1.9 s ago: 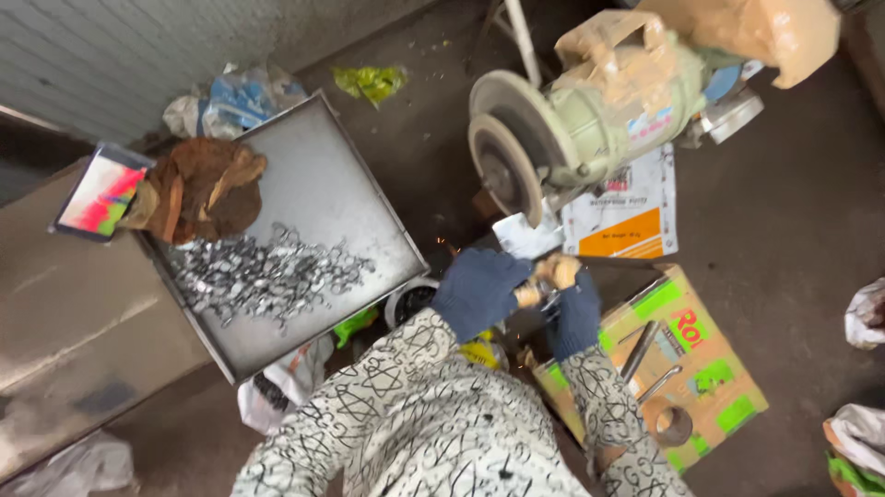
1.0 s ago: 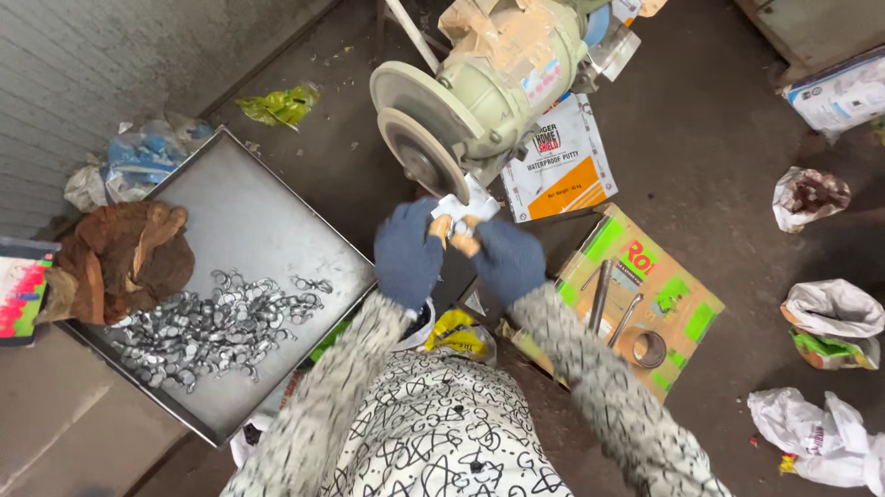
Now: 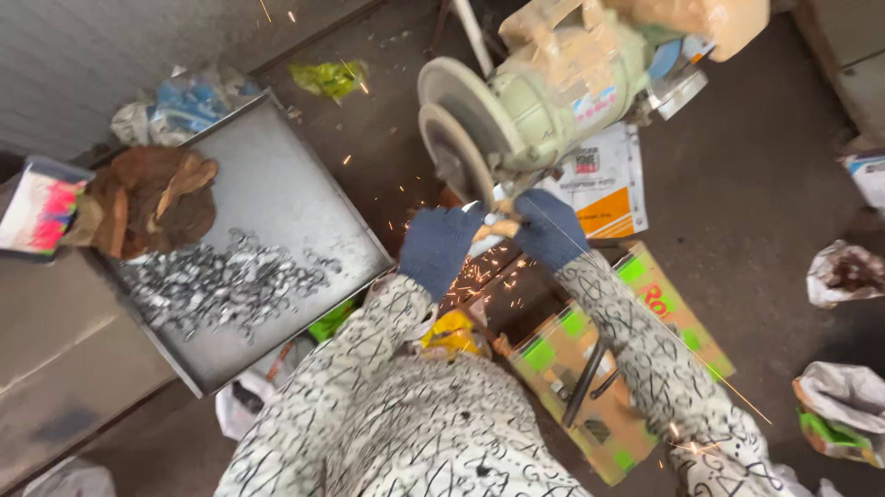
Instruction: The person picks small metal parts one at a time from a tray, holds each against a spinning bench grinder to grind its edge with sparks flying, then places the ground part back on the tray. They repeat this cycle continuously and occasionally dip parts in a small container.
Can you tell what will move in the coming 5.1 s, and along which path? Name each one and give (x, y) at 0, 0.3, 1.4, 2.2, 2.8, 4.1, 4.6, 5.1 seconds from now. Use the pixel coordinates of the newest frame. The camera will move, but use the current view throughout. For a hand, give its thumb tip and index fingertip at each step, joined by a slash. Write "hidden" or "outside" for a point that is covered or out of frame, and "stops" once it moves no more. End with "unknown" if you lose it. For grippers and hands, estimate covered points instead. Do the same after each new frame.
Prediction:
small shiny metal part: hidden hidden (494, 220) (489, 300) hidden hidden hidden hidden
small shiny metal part: hidden hidden hidden hidden hidden hidden (386, 279) (494, 220)
left hand: (478, 232)/(481, 222) (407, 291)/(408, 252) (462, 228)/(461, 219) (480, 315)/(473, 279) (436, 282)/(441, 246) (449, 290)/(446, 269) (379, 268)/(378, 242) (479, 223)/(472, 213)
right hand: (500, 222)/(507, 210) (505, 288)/(470, 285) (488, 234)/(504, 229) (513, 274)/(491, 285) (449, 296)/(449, 280) (496, 287)/(481, 297) (405, 315)/(416, 298) (490, 234)/(507, 224)

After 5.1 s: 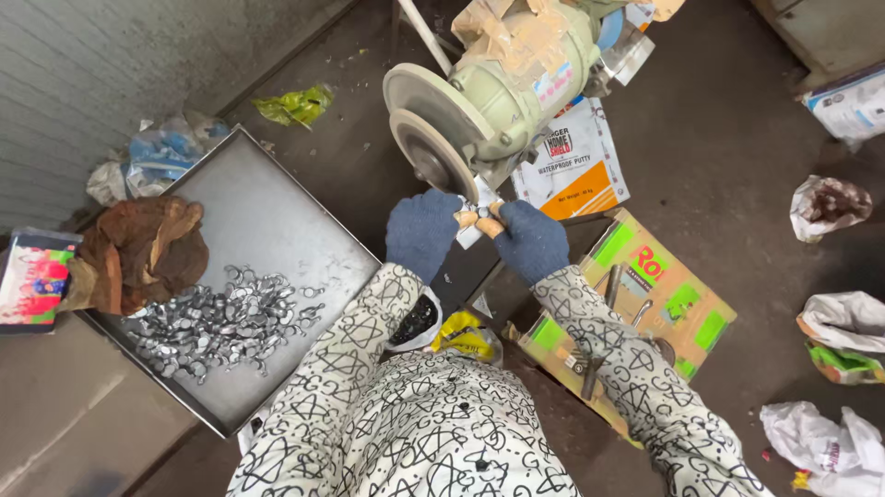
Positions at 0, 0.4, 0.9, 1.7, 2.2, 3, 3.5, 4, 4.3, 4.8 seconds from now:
small shiny metal part: (480, 211) (479, 212) (491, 292) hidden hidden hidden hidden hidden hidden hidden
small shiny metal part: hidden hidden hidden hidden hidden hidden (463, 234) (479, 212) (478, 210) hidden
handful of small metal parts: hidden hidden (490, 312) hidden hidden hidden hidden hidden hidden (463, 351)
left hand: (466, 217)/(457, 208) (464, 228)/(457, 220) (475, 303)/(453, 288) (458, 226)/(457, 209) (463, 227)/(458, 216) (279, 282)/(265, 267) (438, 238)/(446, 217) (467, 222)/(455, 214) (468, 226)/(466, 217) (289, 274)/(275, 267)
right hand: (478, 225)/(493, 213) (485, 226)/(488, 208) (505, 266)/(481, 286) (480, 227)/(490, 213) (483, 227)/(486, 208) (435, 313)/(422, 316) (462, 249)/(471, 229) (480, 227)/(484, 210) (488, 213)/(488, 197) (467, 307)/(452, 314)

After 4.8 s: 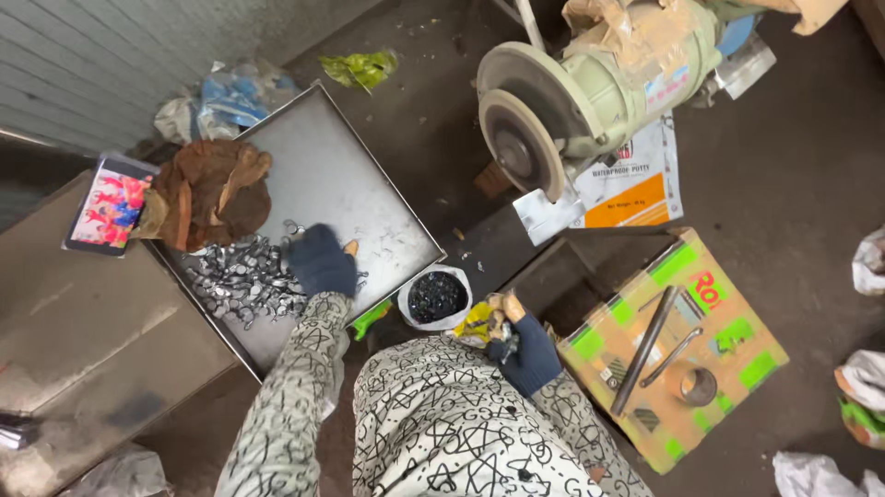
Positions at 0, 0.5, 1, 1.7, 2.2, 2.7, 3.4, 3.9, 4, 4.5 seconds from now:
small shiny metal part: hidden (454, 270) (552, 209) (549, 208) hidden hidden hidden hidden hidden hidden
left hand: (345, 238)/(333, 230) (437, 258)/(434, 234) (539, 216)/(530, 208) (539, 227)/(542, 214) (371, 240)/(377, 219) (524, 222)/(521, 207) (528, 213)/(530, 200) (533, 215)/(523, 201) (527, 209)/(519, 199) (524, 223)/(531, 203)
right hand: (516, 302)/(499, 306) (464, 289)/(472, 272) (546, 223)/(560, 214) (562, 218)/(566, 203) (464, 312)/(457, 304) (548, 229)/(559, 216) (544, 221)/(553, 214) (544, 219)/(555, 206) (544, 220)/(556, 207) (556, 212)/(556, 200)

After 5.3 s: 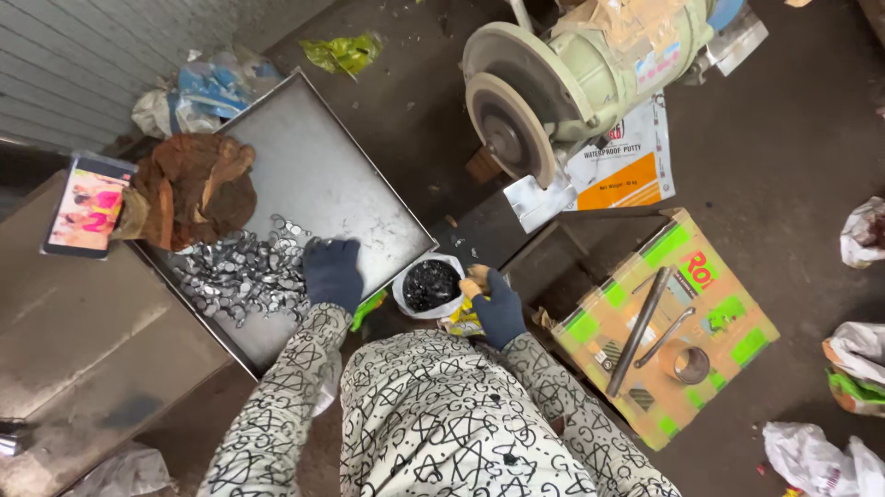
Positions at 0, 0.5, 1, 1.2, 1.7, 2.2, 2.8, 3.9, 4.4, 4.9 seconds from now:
small shiny metal part: hidden (463, 253) (544, 193) (540, 194) (544, 199) hidden hidden hidden hidden hidden
small shiny metal part: hidden hidden (397, 197) (397, 197) (397, 197) (438, 230) (486, 268) (542, 192) hidden hidden
left hand: (358, 259)/(355, 240) (446, 245)/(444, 228) (529, 198)/(521, 191) (518, 201)/(515, 191) (531, 218)/(526, 213) (408, 203)/(403, 163) (475, 260)/(476, 243) (527, 210)/(529, 199) (328, 240)/(323, 224) (521, 213)/(524, 180)
right hand: (465, 284)/(472, 271) (465, 275)/(477, 236) (540, 205)/(555, 195) (540, 208)/(550, 192) (555, 208)/(563, 185) (617, 304)/(544, 268) (483, 283)/(500, 248) (553, 199)/(558, 183) (468, 294)/(454, 295) (530, 221)/(543, 199)

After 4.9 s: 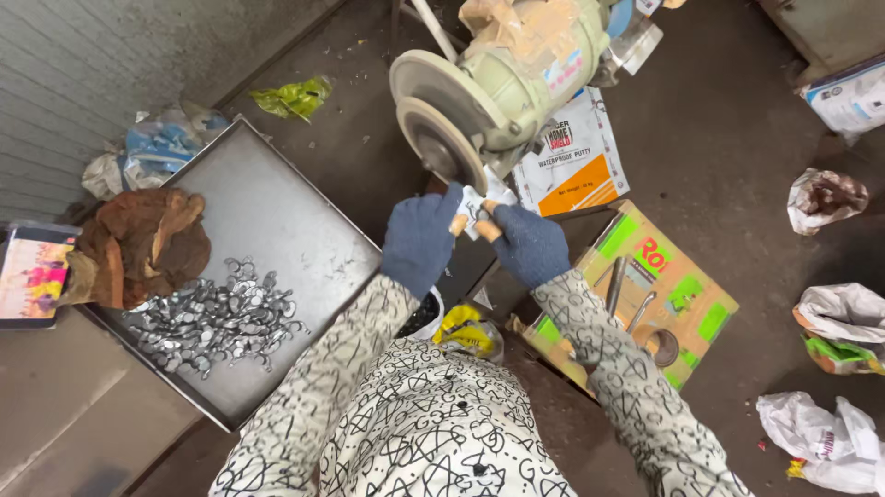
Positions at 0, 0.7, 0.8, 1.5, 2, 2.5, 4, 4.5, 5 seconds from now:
small shiny metal part: (476, 213) (487, 202) (483, 204) (482, 294) hidden hidden hidden hidden hidden
small shiny metal part: hidden hidden hidden hidden hidden (425, 284) (512, 219) hidden hidden
left hand: (466, 222)/(464, 191) (466, 214)/(464, 207) (458, 218)/(460, 202) (457, 311)/(456, 281) (323, 268)/(300, 252) (420, 274)/(424, 242) (496, 247)/(486, 237) (361, 256)/(359, 238) (462, 221)/(463, 198)
right hand: (476, 229)/(486, 206) (488, 219)/(493, 200) (487, 218)/(498, 202) (484, 304)/(487, 279) (437, 313)/(448, 295) (441, 305)/(431, 278) (512, 208)/(517, 202) (418, 304)/(423, 285) (479, 226)/(487, 202)

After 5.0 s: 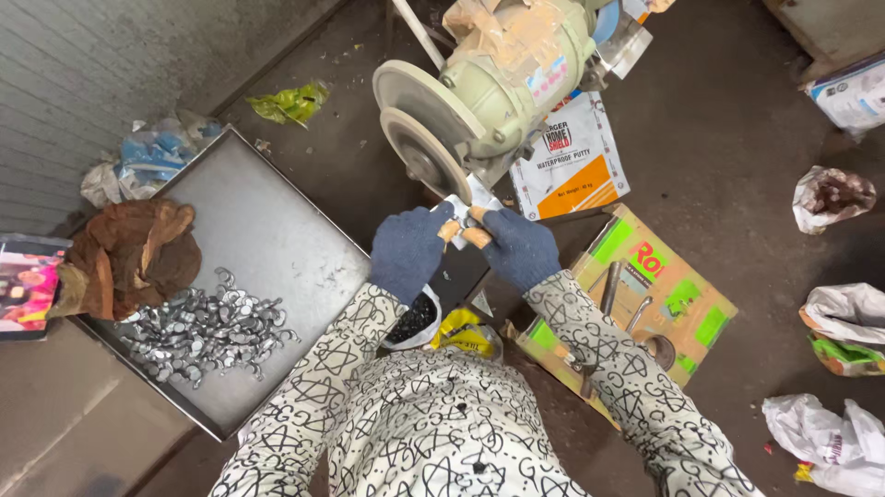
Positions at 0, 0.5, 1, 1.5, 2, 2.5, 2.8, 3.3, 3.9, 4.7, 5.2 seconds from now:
small shiny metal part: (465, 221) (472, 211) (484, 215) hidden hidden hidden hidden hidden hidden hidden hidden
small shiny metal part: hidden hidden hidden hidden (472, 212) (473, 212) (472, 212) (472, 292) hidden hidden hidden
left hand: (450, 229)/(450, 206) (441, 217)/(441, 202) (464, 232)/(468, 223) (303, 286)/(300, 268) (450, 228)/(455, 203) (447, 224)/(447, 206) (458, 228)/(451, 221) (443, 318)/(455, 293) (423, 342)/(420, 307) (317, 254)/(315, 229) (424, 263)/(428, 255)
right hand: (466, 234)/(474, 210) (471, 225)/(482, 212) (495, 218)/(502, 203) (414, 310)/(410, 316) (475, 226)/(486, 204) (474, 225)/(478, 210) (479, 222)/(474, 199) (484, 303)/(489, 277) (472, 281)/(452, 290) (433, 324)/(435, 310) (424, 289)/(433, 264)

